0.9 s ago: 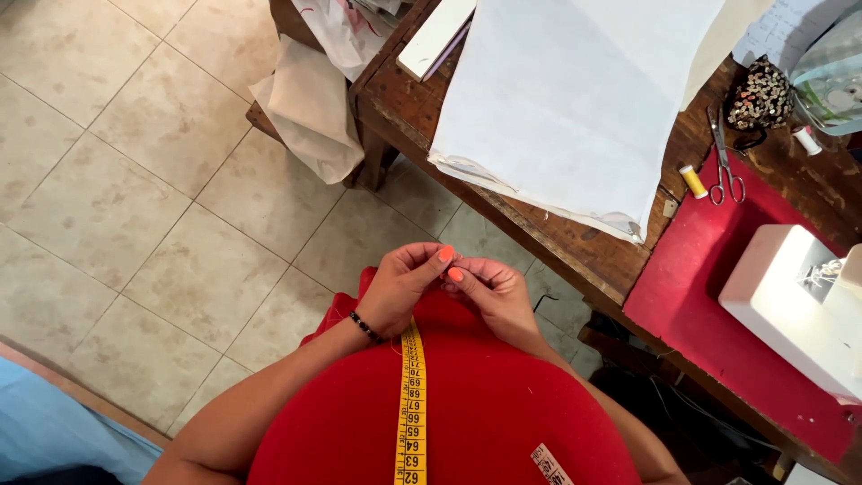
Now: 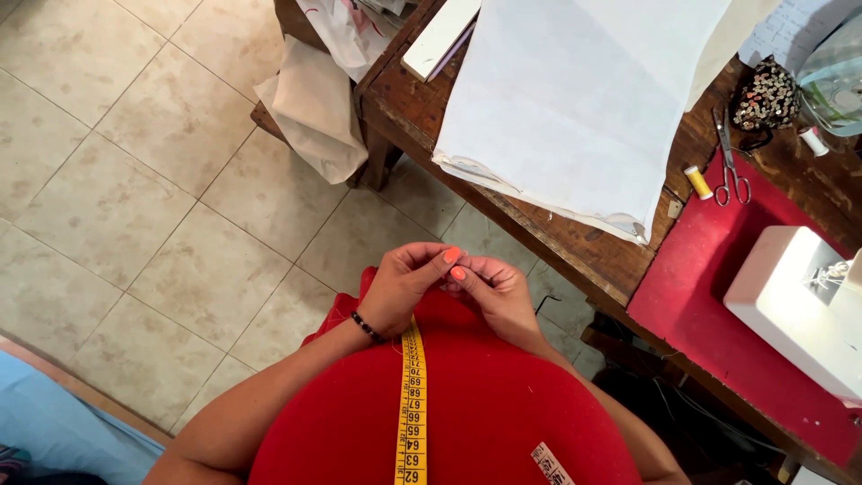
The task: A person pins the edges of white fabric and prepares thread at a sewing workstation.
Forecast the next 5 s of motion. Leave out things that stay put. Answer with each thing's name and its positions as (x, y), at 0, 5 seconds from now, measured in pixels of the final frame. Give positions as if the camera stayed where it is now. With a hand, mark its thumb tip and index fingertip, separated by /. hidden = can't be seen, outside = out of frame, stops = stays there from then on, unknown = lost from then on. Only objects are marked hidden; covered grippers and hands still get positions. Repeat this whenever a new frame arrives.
thin pale sewing thread: (453, 267) (591, 309)
left hand: (454, 252)/(458, 250) (383, 232)/(388, 225)

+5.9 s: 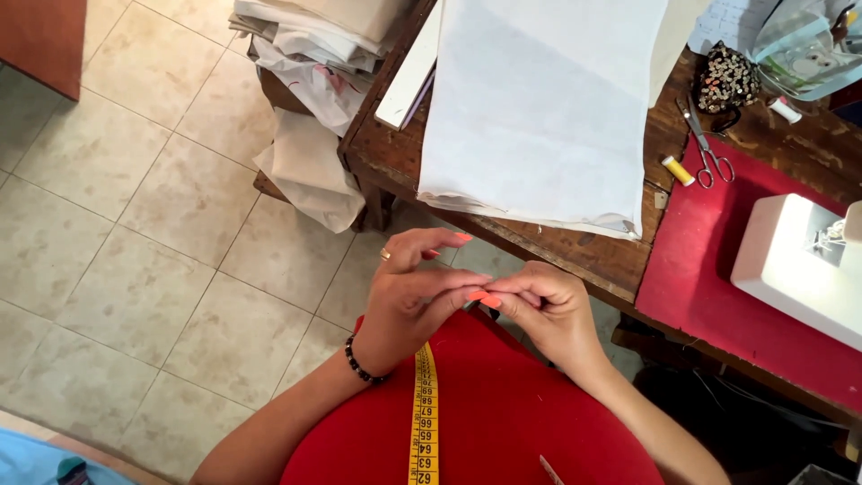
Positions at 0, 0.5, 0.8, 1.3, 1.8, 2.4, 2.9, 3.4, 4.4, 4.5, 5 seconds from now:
thin pale sewing thread: (483, 290) (479, 283) (475, 275) (467, 275) (466, 283) (466, 293) (474, 288) stops
left hand: (475, 288)/(482, 277) (459, 269)/(460, 270) (443, 262)/(442, 264) (452, 266)/(452, 276) (449, 267)/(448, 278) (456, 276)/(458, 290) (462, 288)/(467, 276) (460, 287)/(465, 288) (468, 294)/(465, 294) (468, 293)/(465, 294) (459, 286)/(457, 292)
right hand: (487, 302)/(487, 287) (491, 299)/(491, 291) (502, 291)/(503, 290) (483, 298)/(478, 276) (474, 298)/(473, 290) (468, 307)/(464, 297) (480, 297)/(469, 291) (476, 308)/(467, 303) (473, 313)/(469, 309) (471, 313)/(470, 306) (481, 303)/(481, 298)

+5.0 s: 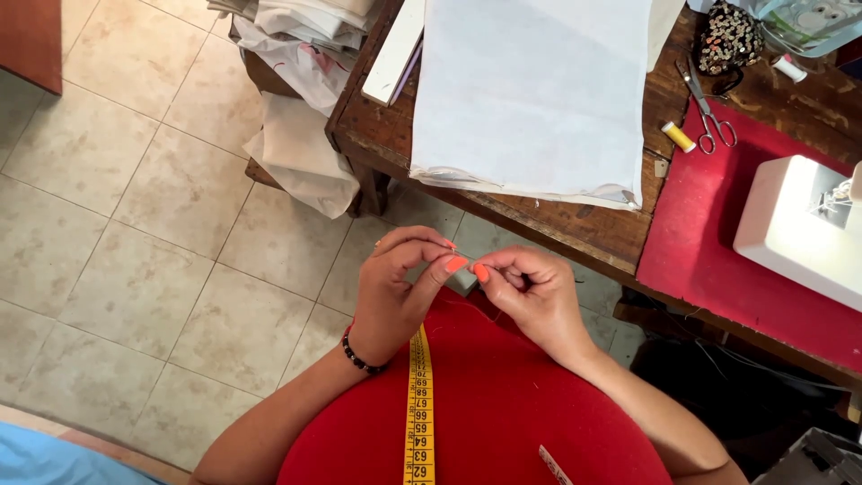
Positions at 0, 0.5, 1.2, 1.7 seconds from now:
right hand: (478, 276)/(477, 271) (466, 278)/(459, 275) (470, 274)/(470, 266) (466, 270)/(455, 267)

